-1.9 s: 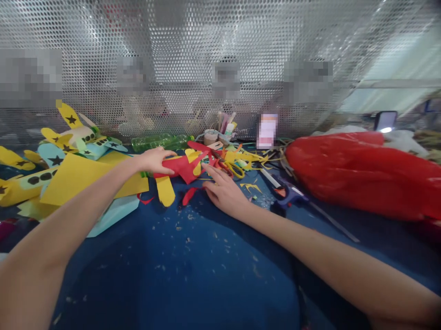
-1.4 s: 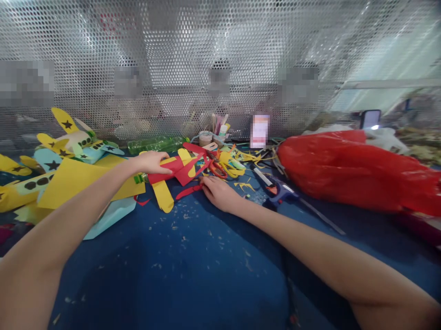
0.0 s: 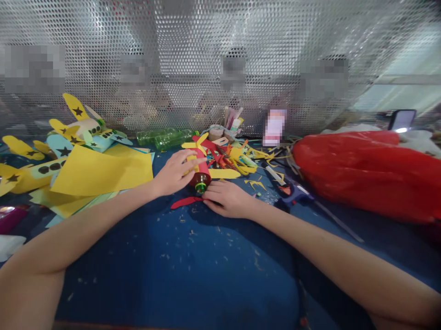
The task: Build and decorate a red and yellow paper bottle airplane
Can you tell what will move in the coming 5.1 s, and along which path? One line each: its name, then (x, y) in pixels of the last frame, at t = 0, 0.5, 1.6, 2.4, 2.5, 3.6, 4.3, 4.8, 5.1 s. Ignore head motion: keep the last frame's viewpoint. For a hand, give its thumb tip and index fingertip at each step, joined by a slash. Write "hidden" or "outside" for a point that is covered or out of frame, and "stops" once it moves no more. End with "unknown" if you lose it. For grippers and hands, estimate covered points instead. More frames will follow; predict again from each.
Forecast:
red paper propeller: (192, 201) (197, 196) (200, 210) (200, 210) (200, 210) (200, 210) (206, 210) (205, 209) (201, 209)
blue hot glue gun: (298, 192) (298, 192) (298, 192) (298, 192) (298, 192) (303, 158) (234, 191) (238, 202) (233, 204)
left hand: (192, 170)/(206, 161) (189, 185)/(200, 171) (187, 185)/(199, 171) (187, 184)/(200, 171) (187, 184)/(200, 170) (188, 184)/(196, 173) (192, 205)/(194, 208) (206, 245)/(206, 217) (207, 248)/(205, 216)
right hand: (204, 200)/(205, 202) (208, 196)/(207, 196) (196, 149)/(200, 152) (289, 122)/(286, 128) (268, 146)/(269, 135) (280, 168)/(281, 168) (222, 197)/(224, 204) (230, 215)/(221, 206) (227, 217)/(216, 207)

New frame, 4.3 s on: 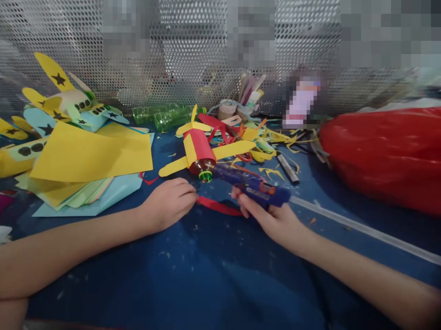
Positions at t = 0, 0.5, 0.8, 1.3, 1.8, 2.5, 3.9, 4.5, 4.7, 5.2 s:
blue hot glue gun: (256, 187) (258, 199) (250, 201) (246, 201) (252, 205) (251, 203) (249, 221) (252, 221) (257, 219) (258, 219)
left hand: (197, 198)/(198, 200) (212, 246)/(212, 212) (213, 250)/(212, 211) (218, 259)/(211, 212) (219, 259)/(211, 213) (218, 258)/(211, 213) (199, 173)/(210, 167) (201, 173)/(210, 166) (201, 171)/(211, 164) (200, 169)/(209, 159)
right hand: (237, 192)/(237, 199) (245, 214)/(232, 201) (239, 214)/(226, 201) (235, 215)/(226, 207) (237, 217)/(229, 210) (242, 217)/(237, 211) (246, 208)/(241, 208) (245, 206)/(241, 205) (248, 206)/(246, 204) (249, 205)/(249, 205)

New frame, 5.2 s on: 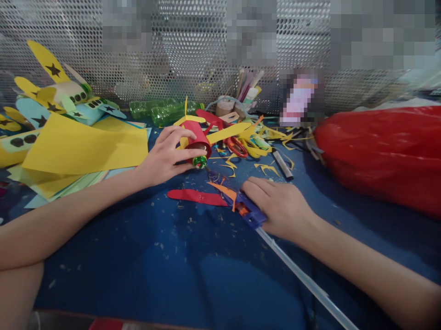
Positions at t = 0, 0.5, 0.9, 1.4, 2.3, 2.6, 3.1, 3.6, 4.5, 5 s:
red paper propeller: (201, 197) (201, 197) (201, 197) (201, 197) (201, 197) (202, 199) (198, 194) (205, 179) (204, 178) (208, 162)
blue hot glue gun: (249, 209) (242, 212) (244, 212) (354, 182) (331, 188) (338, 193) stops
left hand: (195, 163)/(204, 153) (197, 164)/(207, 154) (198, 165)/(206, 154) (200, 169)/(210, 163) (198, 164)/(205, 155) (197, 165)/(205, 156) (198, 165)/(206, 156) (198, 169)/(208, 162) (199, 172)/(211, 166) (199, 163)/(212, 150)
right hand: (241, 197)/(242, 197) (238, 199)/(236, 200) (241, 199)/(239, 201) (339, 172)/(330, 183) (333, 189)/(352, 235) (215, 205)/(214, 204) (213, 192)/(213, 197) (213, 178)/(214, 177) (207, 178)/(215, 174) (239, 154)/(232, 148)

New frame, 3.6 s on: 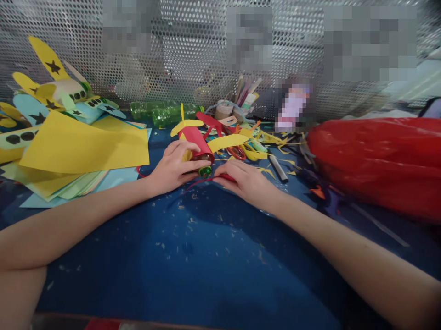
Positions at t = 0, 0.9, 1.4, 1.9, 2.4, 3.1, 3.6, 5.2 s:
red and yellow bottle airplane: (196, 146) (197, 146) (208, 140) (234, 117) (253, 129) (258, 125) (229, 128) (206, 132)
red paper propeller: (207, 180) (205, 180) (214, 163) (216, 126) (219, 163) (197, 132) (175, 109) (161, 145)
left hand: (200, 171)/(209, 163) (200, 173)/(212, 168) (201, 164)/(215, 152) (201, 140)/(213, 112) (201, 158)/(223, 141) (191, 133)/(194, 129) (179, 127)/(181, 118) (166, 131)/(166, 125)
right hand: (214, 179)/(215, 179) (208, 179)/(216, 176) (242, 157)/(234, 150) (230, 156)/(211, 163) (255, 133)/(231, 139) (251, 139)/(236, 138) (231, 154)/(228, 139) (278, 141)/(276, 143)

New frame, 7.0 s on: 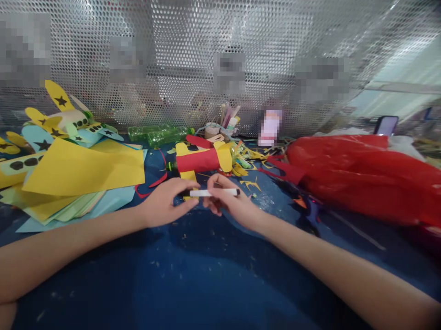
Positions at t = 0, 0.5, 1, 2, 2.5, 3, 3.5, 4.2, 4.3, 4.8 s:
white marker pen: (212, 192) (209, 201) (213, 201) (194, 175) (200, 153) (195, 150) (195, 147) (201, 152) (206, 156) (233, 175)
left hand: (196, 197)/(200, 189) (196, 205)/(194, 209) (197, 205)/(198, 211) (184, 181)/(185, 181) (190, 159)/(192, 157) (186, 158)/(189, 154) (187, 155)/(187, 160) (191, 158)/(193, 159) (193, 162)/(195, 162) (196, 193)/(194, 175)
right hand: (207, 187)/(212, 188) (197, 203)/(204, 200) (199, 199)/(207, 199) (225, 178)/(224, 177) (228, 176)/(225, 175) (241, 172)/(236, 170) (251, 172)/(249, 166) (212, 184)/(220, 193) (207, 186)/(211, 184) (229, 170)/(219, 173)

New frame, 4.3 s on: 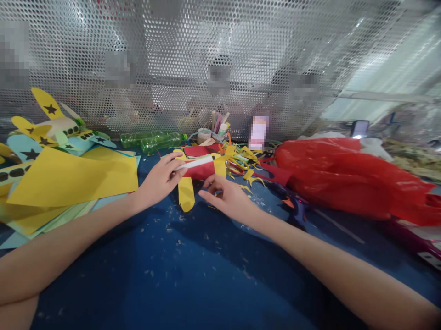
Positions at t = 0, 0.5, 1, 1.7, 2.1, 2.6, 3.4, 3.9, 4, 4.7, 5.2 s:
red paper propeller: (159, 176) (159, 176) (161, 168) (160, 182) stops
white marker pen: (196, 163) (223, 180) (221, 191) (215, 195) (211, 195) (213, 194) (207, 196) (215, 194) (216, 195) (214, 201) (211, 196)
left hand: (185, 168)/(187, 168) (189, 198)/(187, 181) (176, 188)/(182, 183) (188, 222)/(187, 208) (190, 226)/(190, 211) (189, 230)/(192, 213) stops
right hand: (199, 191)/(204, 189) (220, 175)/(210, 178) (212, 186)/(210, 186) (205, 188)/(207, 195) (201, 192)/(206, 194) (204, 189)/(211, 194) (201, 191)/(209, 196) (208, 189)/(217, 195) (210, 188)/(218, 195) (205, 195)/(213, 201) (202, 192)/(211, 197)

